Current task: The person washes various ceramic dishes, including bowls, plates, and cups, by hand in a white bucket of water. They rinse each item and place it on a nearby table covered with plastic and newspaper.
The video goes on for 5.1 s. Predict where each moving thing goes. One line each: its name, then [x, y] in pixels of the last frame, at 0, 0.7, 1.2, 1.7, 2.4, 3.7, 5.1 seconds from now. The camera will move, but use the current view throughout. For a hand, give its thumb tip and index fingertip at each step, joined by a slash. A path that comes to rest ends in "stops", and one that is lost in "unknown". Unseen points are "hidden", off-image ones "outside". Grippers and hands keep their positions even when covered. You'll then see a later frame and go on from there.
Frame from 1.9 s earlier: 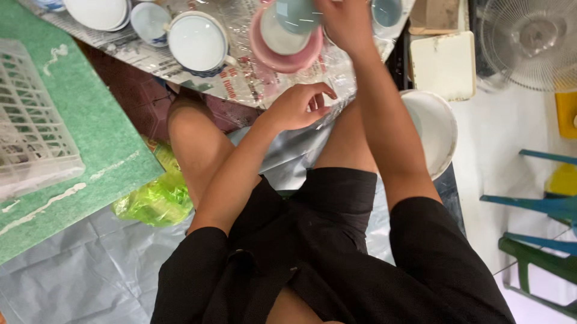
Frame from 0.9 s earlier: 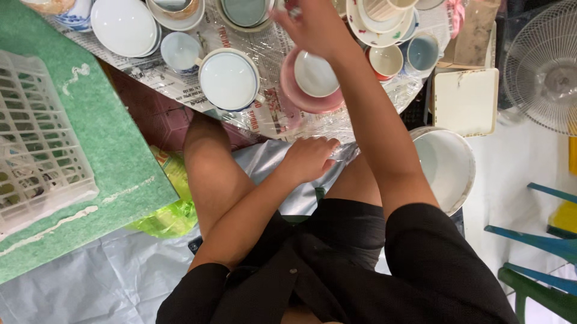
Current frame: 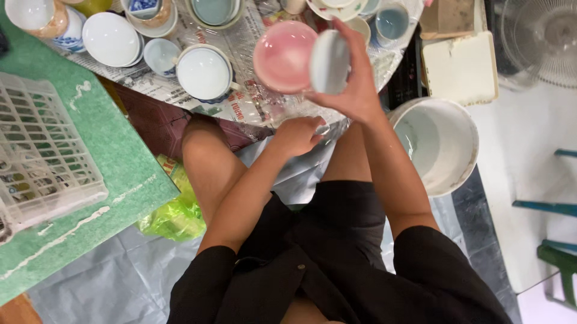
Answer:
small white dish: [329, 62] [422, 154] [378, 135] [395, 144] [397, 143] [385, 131] [408, 134]
left hand: [320, 136]/[322, 122] [398, 161]/[409, 152] [412, 151]/[430, 148] [401, 146]/[411, 124] [403, 143]/[400, 133] [402, 140]/[425, 125] [415, 138]/[418, 120]
right hand: [312, 97]/[339, 25] [431, 158]/[443, 149] [390, 137]/[395, 130] [405, 145]/[404, 139] [414, 143]/[416, 135] [403, 132]/[406, 130] [420, 139]/[418, 130]

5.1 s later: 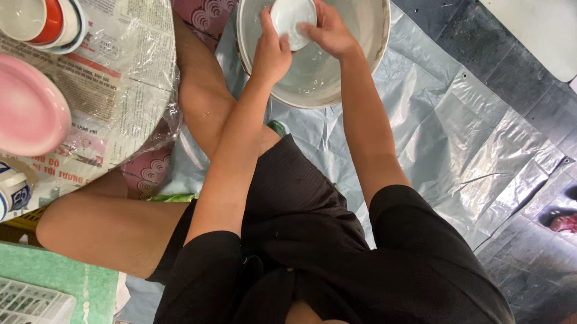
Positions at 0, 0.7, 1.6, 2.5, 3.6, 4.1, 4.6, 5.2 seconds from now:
small white dish: [293, 21] hidden [301, 30] [294, 35] [295, 44] [294, 30] [290, 29] [291, 24]
left hand: [287, 29]/[272, 3] [284, 40]/[273, 7] [296, 35]/[283, 18] [292, 35]/[280, 8] [287, 45]/[276, 19] [287, 36]/[273, 14] [285, 36]/[265, 5] [282, 47]/[268, 7]
right hand: [300, 22]/[295, 9] [319, 3]/outside [307, 16]/[304, 20] [309, 15]/[304, 14] [302, 38]/[303, 34] [305, 25]/[301, 18] [306, 27]/[298, 19] [303, 13]/[304, 10]

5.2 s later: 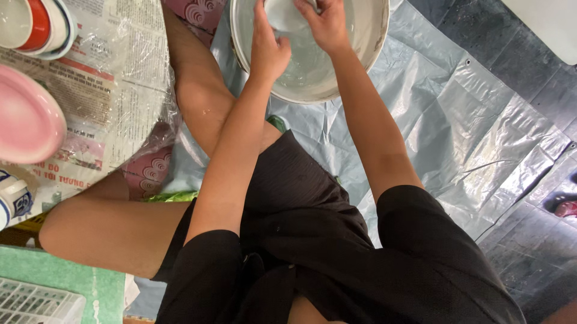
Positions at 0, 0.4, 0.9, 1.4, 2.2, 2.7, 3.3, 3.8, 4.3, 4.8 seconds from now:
small white dish: [288, 11] [317, 13] [323, 6] outside hidden hidden hidden hidden hidden hidden
pink oval plate: [22, 114] [22, 114] [22, 114] [22, 114] [22, 114] [22, 114] outside [7, 68] [1, 66] outside
left hand: [279, 35]/outside [278, 48]/[271, 4] [276, 50]/[274, 9] [246, 64]/[225, 20] [137, 110]/[126, 94] [125, 108]/[120, 104] [145, 107]/[138, 105] [144, 102]/[135, 95] [83, 95]/[73, 96] [24, 92]/[44, 88]
right hand: outside [333, 10]/outside [336, 17]/outside outside unknown

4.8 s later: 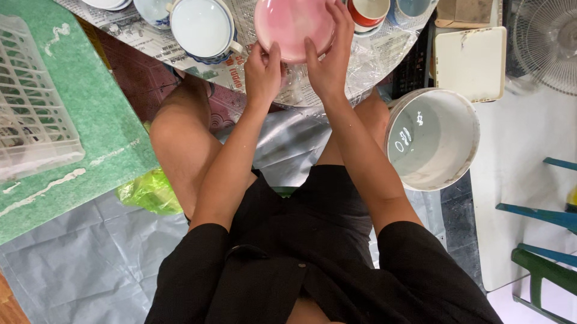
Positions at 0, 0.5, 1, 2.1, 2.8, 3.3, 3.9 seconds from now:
pink oval plate: [295, 24] [410, 105] [440, 150] [407, 134] [413, 137] [411, 138] [426, 145]
left hand: [277, 42]/[279, 48] [386, 125]/[375, 115] [411, 162]/[415, 152] [407, 125]/[399, 119] [413, 134]/[414, 118] [414, 137]/[416, 118] [420, 122]/[417, 118]
right hand: [309, 42]/[332, 6] [411, 127]/[417, 113] [448, 163]/[453, 156] [429, 139]/[425, 133] [430, 141]/[434, 134] [428, 141]/[431, 135] [413, 139]/[426, 128]

